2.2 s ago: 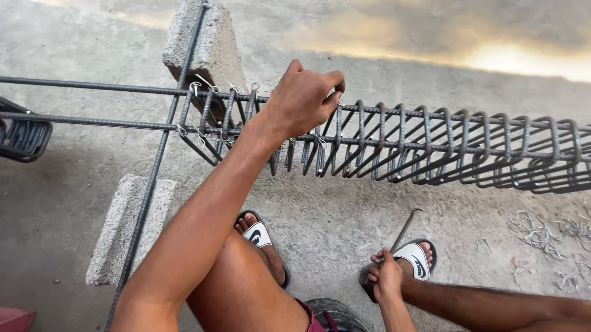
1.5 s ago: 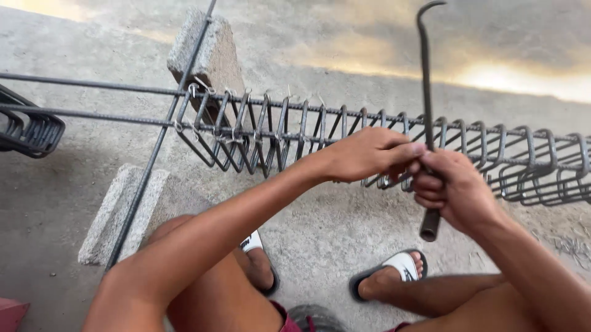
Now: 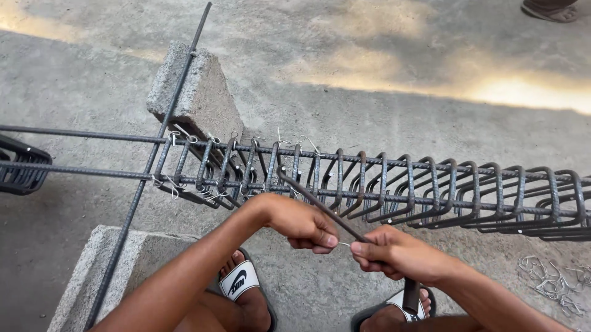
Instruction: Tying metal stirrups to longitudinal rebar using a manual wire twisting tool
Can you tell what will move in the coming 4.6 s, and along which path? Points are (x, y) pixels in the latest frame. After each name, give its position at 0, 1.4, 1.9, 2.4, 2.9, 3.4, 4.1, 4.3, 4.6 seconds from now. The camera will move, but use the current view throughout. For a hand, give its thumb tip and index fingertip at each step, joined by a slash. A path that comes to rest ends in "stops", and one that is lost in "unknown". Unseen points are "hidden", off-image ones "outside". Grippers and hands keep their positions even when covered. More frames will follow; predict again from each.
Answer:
metal wire-twisting hook with T-handle: (349, 231) (361, 188) (371, 184) (388, 149) (412, 154) (383, 177) (410, 158) (401, 164) (385, 173)
short piece of silver tie wire: (344, 243) (351, 216) (356, 213) (355, 188) (360, 190) (363, 197) (342, 159) (342, 173) (359, 178)
left hand: (334, 243)/(313, 253) (336, 213)/(324, 237) (343, 210)/(330, 238) (342, 193)/(340, 214) (348, 199)/(349, 213) (353, 199)/(345, 200) (336, 161)/(342, 184) (342, 172)/(343, 196) (351, 189)/(360, 194)
right hand: (354, 248)/(371, 268) (364, 211)/(387, 239) (369, 206)/(390, 235) (387, 168)/(385, 191) (415, 183)/(405, 187) (381, 210)/(389, 209) (420, 176)/(407, 192) (405, 183)/(402, 189) (396, 194)/(397, 200)

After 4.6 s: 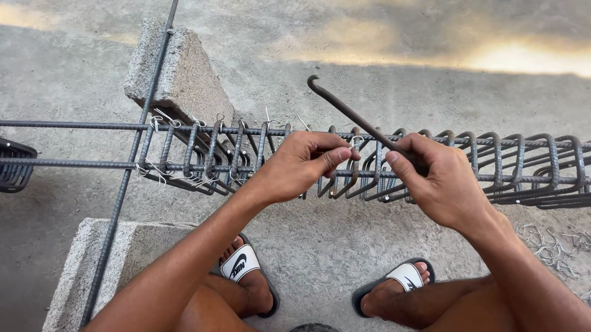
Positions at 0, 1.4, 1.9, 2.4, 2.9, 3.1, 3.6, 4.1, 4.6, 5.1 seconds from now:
metal wire-twisting hook with T-handle: (380, 138) (400, 129) (378, 129) (377, 145) (363, 153) (359, 152) (375, 161) (365, 166) (361, 178) (372, 164)
short piece of silver tie wire: (354, 145) (371, 158) (368, 147) (331, 137) (340, 152) (351, 152) (358, 155) (364, 184) (363, 192) (367, 170)
left hand: (346, 156)/(356, 160) (372, 157)/(357, 180) (359, 145)/(347, 177) (327, 132)/(343, 137) (343, 111)/(361, 139) (354, 112)/(394, 132) (368, 151)/(358, 167) (361, 172)/(351, 208) (362, 181)/(351, 218) (381, 173)/(359, 198)
right hand: (392, 159)/(394, 165) (379, 155)/(370, 169) (390, 134)/(376, 161) (370, 157)/(373, 122) (362, 161)/(353, 132) (357, 169)/(359, 171) (371, 163)/(354, 164) (368, 191)/(374, 196) (368, 183)/(381, 207) (371, 172)/(385, 197)

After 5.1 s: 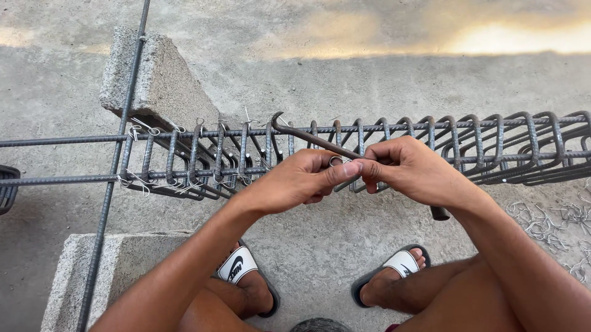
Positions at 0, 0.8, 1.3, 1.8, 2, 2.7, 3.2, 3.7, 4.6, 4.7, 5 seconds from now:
metal wire-twisting hook with T-handle: (351, 155) (342, 150) (364, 129) (364, 144) (359, 151) (364, 160) (361, 181) (371, 178) (377, 148) (375, 135) (363, 139)
short piece of silver tie wire: (344, 161) (353, 163) (359, 171) (358, 172) (359, 179) (351, 176) (349, 191) hidden hidden hidden hidden
left hand: (355, 163)/(337, 189) (347, 150)/(324, 191) (352, 166)/(334, 195) (354, 165)/(340, 199) (354, 166)/(339, 200) (367, 174)/(327, 201) (375, 196)/(334, 219) (377, 191)/(353, 218) (353, 143)/(332, 187) (352, 139)/(338, 180) (351, 133)/(340, 170)
right hand: (349, 163)/(367, 187) (354, 159)/(364, 185) (376, 150)/(361, 97) (359, 153)/(358, 183) (357, 160)/(366, 190) (354, 181)/(369, 205) (355, 199)/(374, 225) (364, 193)/(386, 215) (351, 152)/(368, 180) (354, 144)/(359, 166) (349, 151)/(361, 183)

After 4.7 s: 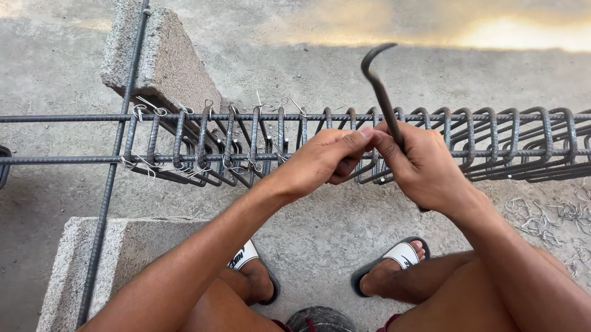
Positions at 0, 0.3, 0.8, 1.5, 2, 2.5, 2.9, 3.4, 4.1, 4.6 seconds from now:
metal wire-twisting hook with T-handle: (392, 124) (380, 128) (372, 146) (376, 136) (372, 117) (371, 115) (359, 104) (349, 115) (355, 121) (362, 122)
left hand: (373, 126)/(354, 169) (370, 121)/(354, 159) (388, 125)/(357, 150) (388, 118)/(354, 161) (375, 85)/(353, 132) (371, 86)/(347, 116) (363, 70)/(337, 110) (349, 105)/(352, 105) (371, 101)/(334, 130) (384, 104)/(351, 140)
right hand: (372, 133)/(373, 156) (364, 141)/(375, 174) (362, 159)/(375, 183) (362, 150)/(376, 178) (358, 122)/(365, 155) (352, 119)/(367, 157) (345, 117)/(349, 139) (340, 138)/(353, 162) (349, 132)/(356, 157) (354, 143)/(363, 168)

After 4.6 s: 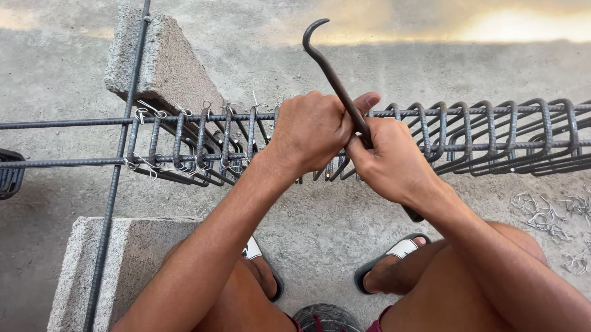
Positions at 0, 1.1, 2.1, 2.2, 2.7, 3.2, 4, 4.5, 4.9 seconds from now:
metal wire-twisting hook with T-handle: (357, 120) (350, 144) (362, 122) (364, 126) (365, 121) (367, 124) (376, 121) (405, 113) (390, 121)
short piece of silver tie wire: hidden hidden hidden hidden hidden hidden (326, 104) (357, 133) (339, 117)
left hand: (378, 101)/(348, 139) (374, 129)/(336, 157) (372, 93)/(340, 151) (368, 95)/(340, 150) (363, 95)/(345, 146) (363, 103)/(339, 139) (300, 50)/(289, 102) (342, 137)/(313, 175) (308, 90)/(301, 117)
right hand: (351, 141)/(360, 166) (342, 178)/(368, 179) (342, 131)/(369, 164) (343, 135)/(367, 166) (345, 133)/(364, 164) (348, 130)/(362, 160) (351, 130)/(346, 160) (380, 116)/(380, 149) (373, 129)/(376, 161)

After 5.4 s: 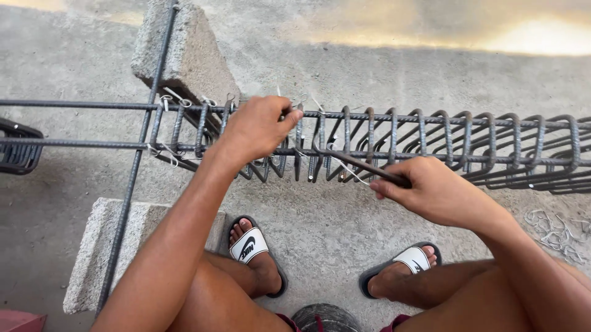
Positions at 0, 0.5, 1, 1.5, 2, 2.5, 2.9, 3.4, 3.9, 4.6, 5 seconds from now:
metal wire-twisting hook with T-handle: (388, 175) (381, 182) (383, 179) (384, 178) (364, 181) (361, 181) (361, 183) (355, 180) stops
short piece of silver tie wire: (347, 169) (344, 183) (348, 180) (350, 178) (333, 173) (333, 171) (333, 171) (332, 171) stops
left hand: (298, 114)/(285, 128) (313, 133)/(295, 134) (293, 141)/(284, 137) (311, 140)/(309, 145) (311, 143)/(312, 137) (304, 145)/(308, 139) (302, 147)/(306, 141) (302, 141)/(305, 136) (303, 142)/(300, 139) (302, 143)/(311, 148) (301, 144)/(305, 150)
right hand: (377, 189)/(381, 201) (373, 202)/(398, 217) (375, 197)/(390, 206) (375, 195)/(390, 206) (348, 191)/(351, 198) (347, 182)/(349, 200) (348, 185)/(347, 202) (343, 184)/(340, 199) (341, 184)/(337, 198) stops

